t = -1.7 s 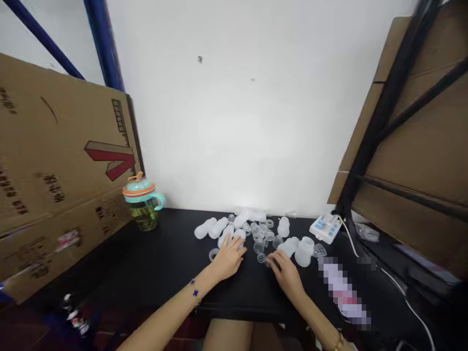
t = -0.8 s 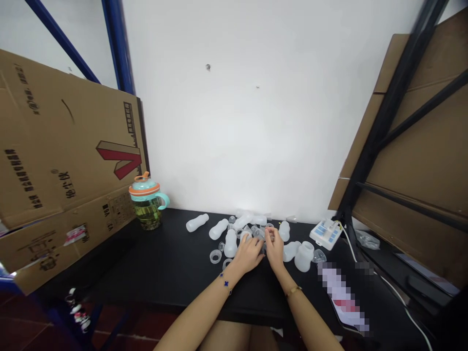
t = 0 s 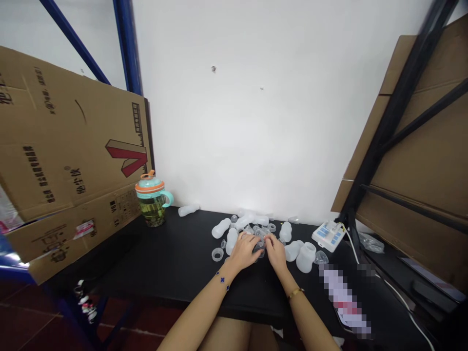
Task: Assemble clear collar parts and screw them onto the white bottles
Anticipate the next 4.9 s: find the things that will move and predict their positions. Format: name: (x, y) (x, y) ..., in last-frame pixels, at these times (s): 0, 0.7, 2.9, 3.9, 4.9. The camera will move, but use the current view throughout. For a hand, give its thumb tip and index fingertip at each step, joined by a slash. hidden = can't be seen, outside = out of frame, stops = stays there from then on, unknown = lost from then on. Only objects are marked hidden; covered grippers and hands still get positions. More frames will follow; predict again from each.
white plastic bottle: (189, 210) (189, 210) (217, 218) stops
white plastic bottle: (232, 241) (232, 241) (232, 241) hidden (219, 237)
white plastic bottle: (247, 239) (247, 239) (247, 239) (246, 249) (237, 235)
left hand: (261, 250)/(263, 241) (261, 253)/(264, 244) (220, 219)/(211, 209) (251, 241)/(251, 237) (238, 242)/(246, 238)
right hand: (268, 239)/(263, 241) (266, 241)/(261, 243) (270, 239)/(266, 236) (263, 241)/(260, 241) (257, 243)/(256, 239)

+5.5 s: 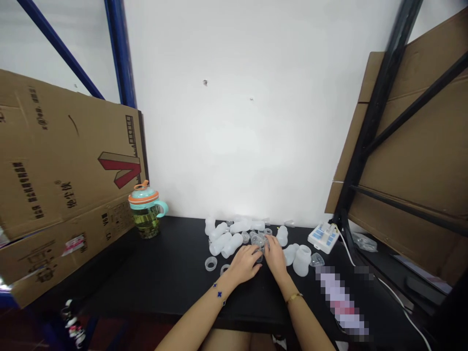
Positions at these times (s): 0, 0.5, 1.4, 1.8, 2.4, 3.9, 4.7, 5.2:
left hand: (260, 264)/(264, 256) (253, 258)/(260, 257) (254, 251)/(256, 248) (257, 260)/(260, 252) (250, 250)/(253, 249) (253, 250)/(254, 246) (253, 259)/(257, 252) (256, 263)/(259, 251)
right hand: (268, 243)/(263, 235) (268, 247)/(266, 233) (266, 248)/(262, 251) (266, 248)/(261, 244) (266, 244)/(263, 236) (272, 234)/(267, 227) (268, 243)/(264, 240) (264, 246)/(257, 243)

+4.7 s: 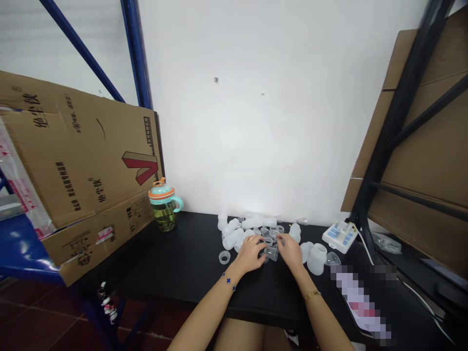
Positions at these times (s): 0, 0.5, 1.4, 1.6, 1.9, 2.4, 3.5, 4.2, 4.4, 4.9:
clear silicone nipple: hidden hidden hidden (275, 242) (276, 241) (274, 242) (266, 246) stops
left hand: (265, 255)/(269, 248) (269, 259)/(272, 248) (267, 256)/(275, 252) (268, 257)/(272, 259) (267, 255)/(275, 248) (268, 248)/(268, 231) (260, 240)/(259, 228) (264, 243)/(264, 231) (266, 246)/(267, 233) (266, 247)/(268, 234)
right hand: (280, 240)/(276, 237) (276, 243)/(269, 240) (272, 242)/(269, 241) (274, 237)/(272, 238) (274, 236)/(273, 237) (272, 239)/(270, 238) (265, 245)/(261, 247) (266, 244)/(266, 244) (267, 245)/(264, 240) (266, 248)/(264, 235)

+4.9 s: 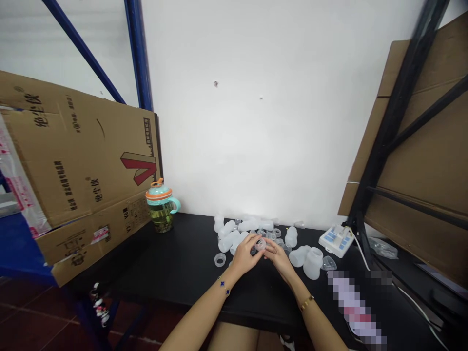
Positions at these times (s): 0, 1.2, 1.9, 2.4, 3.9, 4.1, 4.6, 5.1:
right hand: (261, 251)/(260, 238) (266, 242)/(260, 247) (261, 248)/(257, 247) (263, 246)/(259, 246) stops

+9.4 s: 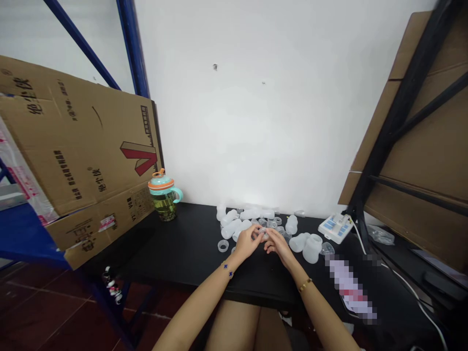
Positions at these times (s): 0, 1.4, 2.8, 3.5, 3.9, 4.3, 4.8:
right hand: (266, 230)/(263, 231) (262, 235)/(262, 235) (263, 236)/(262, 238) stops

